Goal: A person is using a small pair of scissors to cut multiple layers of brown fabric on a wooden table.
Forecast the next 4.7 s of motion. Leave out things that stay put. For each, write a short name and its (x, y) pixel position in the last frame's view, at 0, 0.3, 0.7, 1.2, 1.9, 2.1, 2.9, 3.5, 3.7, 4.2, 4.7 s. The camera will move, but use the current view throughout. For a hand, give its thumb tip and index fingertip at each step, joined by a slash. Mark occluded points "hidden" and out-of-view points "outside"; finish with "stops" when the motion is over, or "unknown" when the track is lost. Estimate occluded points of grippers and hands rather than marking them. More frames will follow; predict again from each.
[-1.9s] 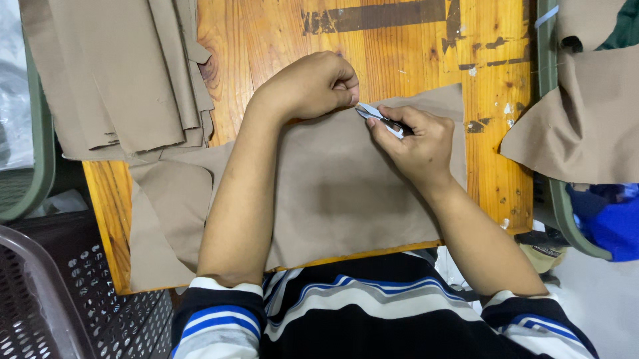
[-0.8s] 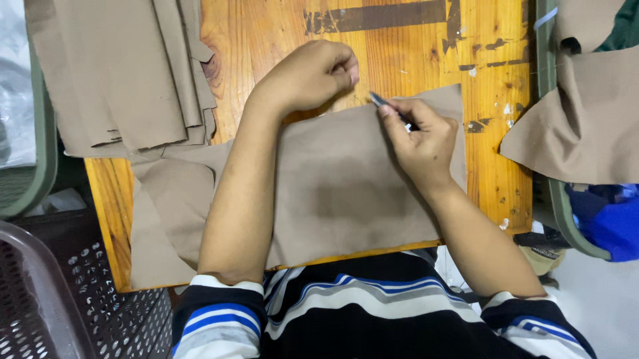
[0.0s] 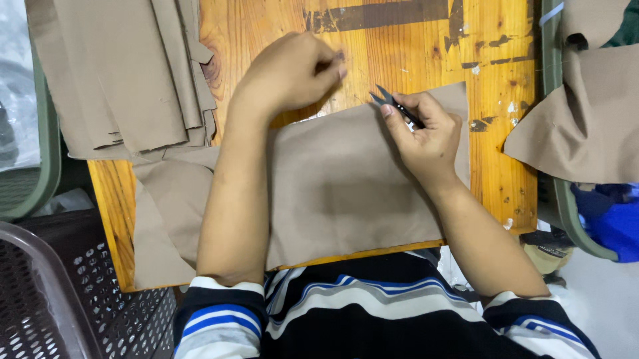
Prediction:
black and white thread snips: (397, 108) (393, 111) (378, 121) (371, 123) (380, 115) (379, 117) (364, 126) (365, 123) (366, 123) (374, 116) (363, 125)
left hand: (337, 70)/(306, 86) (325, 113)/(330, 116) (332, 101)/(335, 107) (338, 103)/(336, 108) (313, 117)/(314, 110) (314, 124)/(312, 116) (321, 116)/(324, 116) (325, 109)/(322, 110) (325, 107)/(323, 110) (321, 94)/(306, 110) (301, 120)/(304, 118)
right hand: (388, 107)/(395, 104) (381, 112)/(391, 105) (367, 121)/(375, 114) (362, 122)/(366, 116) (370, 117)/(380, 109) (368, 118)/(378, 112) (353, 131)/(363, 118) (355, 126)/(363, 115) (357, 124)/(363, 116) (366, 119)/(373, 112) (354, 130)/(363, 118)

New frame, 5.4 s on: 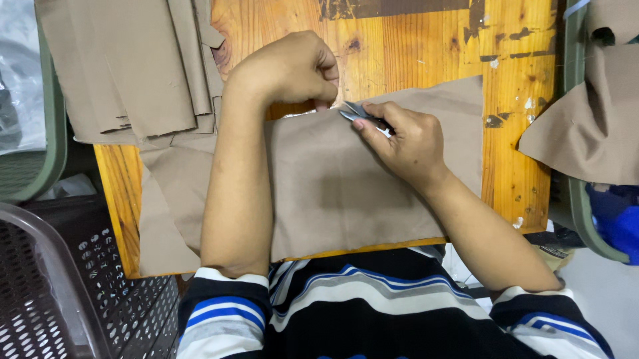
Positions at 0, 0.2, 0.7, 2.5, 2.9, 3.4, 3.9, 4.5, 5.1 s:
black and white thread snips: (367, 119) (370, 118) (370, 118) (615, 151) (635, 117) outside (385, 124) (528, 62) outside
long brown fabric piece: (326, 182) (326, 182) (326, 182) (396, 187) (439, 170) (422, 131) (355, 137) (354, 138) (350, 167)
left hand: (321, 101)/(325, 105) (324, 100)/(324, 99) (326, 100)/(330, 101) outside/(108, 12) (347, 209)/(304, 183) (241, 178)/(239, 175) (232, 210)/(204, 195) (259, 203)/(226, 180) (97, 189)/(93, 184)
right hand: (357, 122)/(366, 109) (360, 120)/(368, 111) (362, 120)/(368, 112) (521, 160)/(578, 169) (525, 125)/(606, 131) (574, 75)/outside (378, 94)/(365, 99) (486, 71)/(510, 79) (552, 72)/(630, 52)

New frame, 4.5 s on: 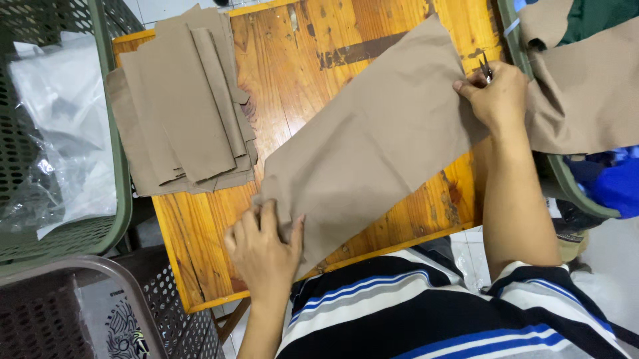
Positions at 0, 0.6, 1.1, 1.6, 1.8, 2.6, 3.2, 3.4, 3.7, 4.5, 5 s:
black and white thread snips: (487, 73) (569, 30) (542, 42) (496, 64) (443, 111) (273, 174) (468, 145) (493, 151) stops
long brown fabric piece: (369, 150) (378, 164) (386, 182) (381, 151) (371, 156) (345, 157) (363, 139) stops
left hand: (302, 215)/(272, 201) (174, 224)/(171, 221) (208, 210)/(210, 194) (285, 232)/(250, 213) (257, 227)/(253, 210) (217, 216)/(217, 200) (300, 209)/(261, 180) (300, 212)/(260, 182) (297, 216)/(257, 186) (289, 221)/(249, 193) (288, 222)/(249, 194)
right hand: (457, 85)/(477, 87) (506, 76)/(556, 53) (490, 76)/(530, 61) (470, 70)/(486, 63) (414, 113)/(431, 107) (263, 181)/(275, 171) (453, 151)/(472, 149) (406, 180)/(427, 134) (350, 208)/(317, 186) (352, 151)/(340, 106) (396, 148)/(362, 130)

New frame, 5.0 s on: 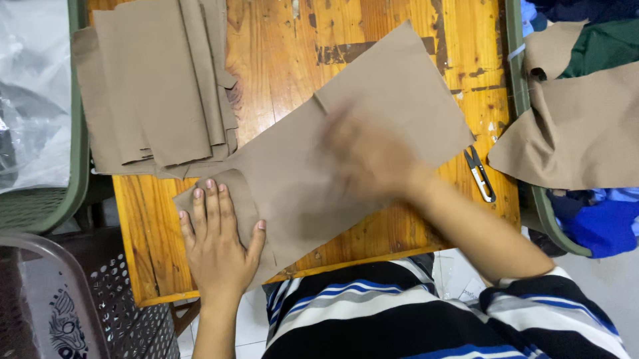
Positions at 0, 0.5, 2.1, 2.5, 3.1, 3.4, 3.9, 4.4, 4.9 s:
long brown fabric piece: (334, 155) (334, 155) hidden hidden (349, 171) stops
left hand: (262, 221)/(222, 185) (258, 224)/(219, 188) (291, 226)/(260, 193) (314, 217)/(306, 190) (334, 212)/(308, 183) (340, 213)/(320, 181) (279, 219)/(237, 202) (342, 218)/(289, 188) (341, 217)/(297, 184)
right hand: (386, 158)/(353, 134) (382, 144)/(337, 157) unknown

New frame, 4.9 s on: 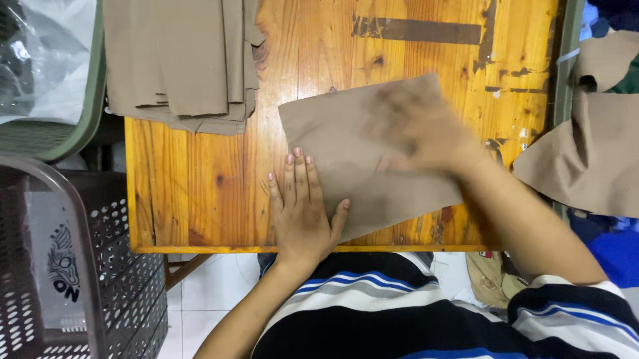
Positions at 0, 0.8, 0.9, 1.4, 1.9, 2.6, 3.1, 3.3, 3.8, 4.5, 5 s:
long brown fabric piece: (367, 158) (367, 158) (367, 158) (367, 158) (378, 157) (365, 133) (365, 133) (365, 133) (368, 122) (283, 193) (320, 186)
left hand: (348, 199)/(309, 156) (352, 196)/(312, 153) (353, 195)/(313, 152) (329, 196)/(299, 156) (312, 172)/(301, 169) (284, 181)/(296, 148) (349, 184)/(310, 135) (349, 184)/(300, 135) (360, 206)/(362, 169) (213, 229)/(186, 180) (244, 218)/(256, 195)
right hand: (383, 156)/(388, 140) (451, 152)/(435, 141) (482, 117)/(506, 88) (453, 89)/(482, 63) (442, 121)/(450, 121) (486, 149)/(469, 136) (399, 88)/(434, 78) (367, 121)/(351, 91) (512, 64)/(526, 20) (401, 168)/(403, 124) (420, 187)/(394, 190)

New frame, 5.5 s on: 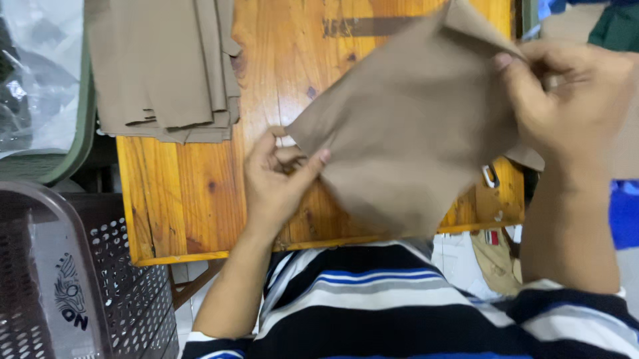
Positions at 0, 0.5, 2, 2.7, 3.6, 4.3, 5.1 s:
long brown fabric piece: (414, 125) (360, 169) (290, 170) (337, 131) (333, 141) (351, 131) (332, 137)
left hand: (322, 155)/(301, 148) (296, 142)/(290, 130) (210, 143)/(181, 132) (327, 179)/(320, 144) (250, 136)/(230, 125) (273, 99)/(272, 100) (334, 184)/(285, 120)
right hand: (500, 104)/(498, 120) (465, 151)/(471, 160) (357, 144)/(348, 112) (358, 161)/(359, 124) (376, 96)/(376, 77) (414, 70)/(415, 65) (349, 151)/(346, 97)

